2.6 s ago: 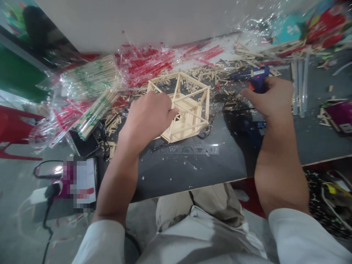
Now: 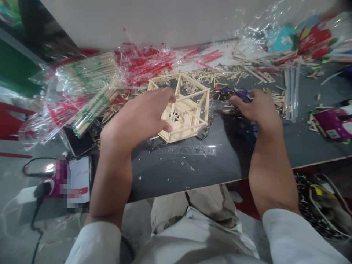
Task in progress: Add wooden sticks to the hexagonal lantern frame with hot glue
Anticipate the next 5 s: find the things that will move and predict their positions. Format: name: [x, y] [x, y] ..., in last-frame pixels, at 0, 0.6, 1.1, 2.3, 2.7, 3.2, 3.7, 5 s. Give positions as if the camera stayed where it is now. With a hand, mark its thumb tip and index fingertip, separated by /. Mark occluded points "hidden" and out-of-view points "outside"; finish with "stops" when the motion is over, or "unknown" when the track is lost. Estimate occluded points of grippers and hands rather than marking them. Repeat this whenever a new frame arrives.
left hand: [165, 122]/[170, 105] [161, 121]/[165, 117] [171, 132]/[175, 113] [166, 134]/[171, 110] [164, 138]/[175, 111] [168, 137]/[171, 118] [164, 135]/[168, 124] unknown
right hand: [228, 101]/[245, 95] [236, 88]/[243, 76] [229, 89]/[228, 86] [233, 91]/[231, 88] [234, 94]/[233, 94] [234, 94]/[229, 91] [234, 97]/[240, 90] [239, 92]/[235, 92]

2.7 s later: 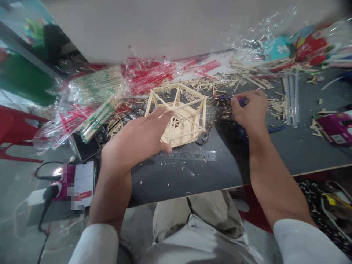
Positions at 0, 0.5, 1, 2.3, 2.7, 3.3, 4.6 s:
blue hot glue gun: [237, 100] [232, 99] [235, 100] [239, 100] [239, 98] [240, 100] [251, 108]
left hand: [165, 143]/[175, 118] [168, 142]/[171, 124] [164, 140]/[169, 130] unknown
right hand: [233, 101]/[232, 100] [233, 100]/[228, 98] [234, 103]/[240, 97] [237, 98]/[234, 99] [237, 98]/[234, 98] [235, 98]/[232, 98] [245, 91]/[239, 88]

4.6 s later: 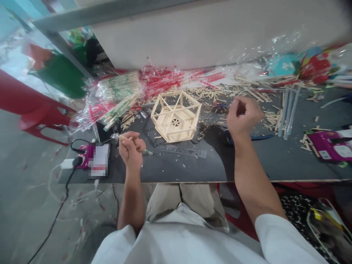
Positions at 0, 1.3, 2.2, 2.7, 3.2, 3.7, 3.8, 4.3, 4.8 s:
wooden chopstick: hidden [189, 177] [203, 180] [181, 168] [190, 174] [195, 182] [203, 184] [213, 166] [217, 143]
wooden chopstick: hidden [188, 182] [201, 181] [182, 167] [191, 174] [189, 183] [180, 176] [142, 149] [148, 132]
clear plastic chopstick wrapper: [131, 144] [167, 171] hidden hidden hidden hidden hidden hidden hidden
left hand: [126, 141]/[136, 138] [177, 178]/[171, 176] [95, 110]/[91, 121] [131, 127]/[136, 122] [178, 175]/[179, 174] [186, 184]/[189, 182] [190, 186]/[194, 183] [141, 156]/[142, 157] [148, 134]/[150, 132]
right hand: [236, 102]/[233, 99] [201, 180]/[202, 181] [227, 183]/[231, 185] [201, 171]/[202, 175] [200, 174]/[203, 173] [198, 185]/[201, 183] [203, 189]/[207, 188] [227, 174]/[230, 174] [224, 150]/[224, 146]

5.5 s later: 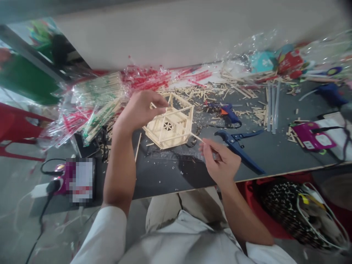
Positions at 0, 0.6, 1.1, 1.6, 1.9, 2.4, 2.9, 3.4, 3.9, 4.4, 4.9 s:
left hand: [164, 112]/[167, 109] [174, 117]/[170, 119] [159, 112]/[164, 115] [172, 118]/[173, 122] [173, 117]/[171, 121] stops
right hand: [206, 146]/[202, 143] [207, 148]/[201, 144] [206, 146]/[201, 143] [205, 146]/[200, 143] [207, 146]/[201, 143] [206, 145]/[200, 143] [200, 140]/[195, 139] [194, 139]/[192, 138] stops

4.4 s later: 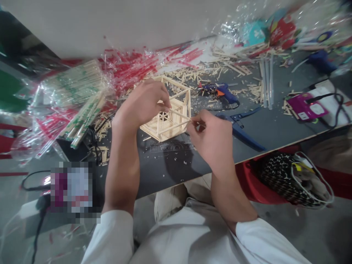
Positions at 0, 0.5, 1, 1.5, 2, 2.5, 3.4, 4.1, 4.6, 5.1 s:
wooden chopstick: [193, 120] [193, 121] [193, 120] [193, 121] [205, 146] [181, 148] [181, 149] [181, 151] [180, 149] [178, 155]
blue cutting pliers: [237, 122] [237, 122] [237, 122] [237, 122] [237, 122] [237, 122] [237, 122] [237, 122] [238, 121] [233, 143]
left hand: [170, 106]/[168, 111] [170, 107]/[168, 111] [170, 106]/[168, 112] [170, 105]/[169, 112] [185, 146]/[190, 150] [172, 154]/[175, 153] [171, 153]/[174, 149] [175, 154]/[176, 154] [176, 153]/[176, 152] [174, 164]/[177, 157]
right hand: [193, 125]/[191, 127] [193, 125]/[193, 128] [193, 125]/[193, 127] [193, 125]/[193, 127] [206, 147]/[205, 153] [182, 153]/[183, 154] [185, 153]/[182, 153] [217, 138]/[212, 127] [235, 134]/[242, 110] [230, 152]/[227, 141]

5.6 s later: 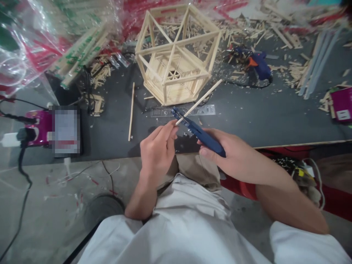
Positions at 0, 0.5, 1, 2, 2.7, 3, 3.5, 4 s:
wooden chopstick: [183, 118] [182, 119] [182, 119] [182, 119] [180, 119] [172, 123] [146, 134] [147, 137]
blue cutting pliers: [198, 132] [188, 136] [190, 133] [189, 133] [188, 132] [183, 135] [163, 140] [164, 141]
left hand: [174, 128]/[180, 124] [167, 131]/[177, 129] [167, 131]/[176, 127] [168, 131]/[178, 129] [167, 132]/[177, 131] [164, 135]/[171, 140] [150, 144]/[150, 154] [151, 146]/[149, 154]
right hand: [196, 148]/[190, 136] [189, 151]/[188, 130] [196, 148]/[190, 126] [196, 148]/[190, 124] [192, 145]/[190, 127] [184, 144]/[196, 140] [165, 148]/[182, 142] [165, 146]/[184, 141]

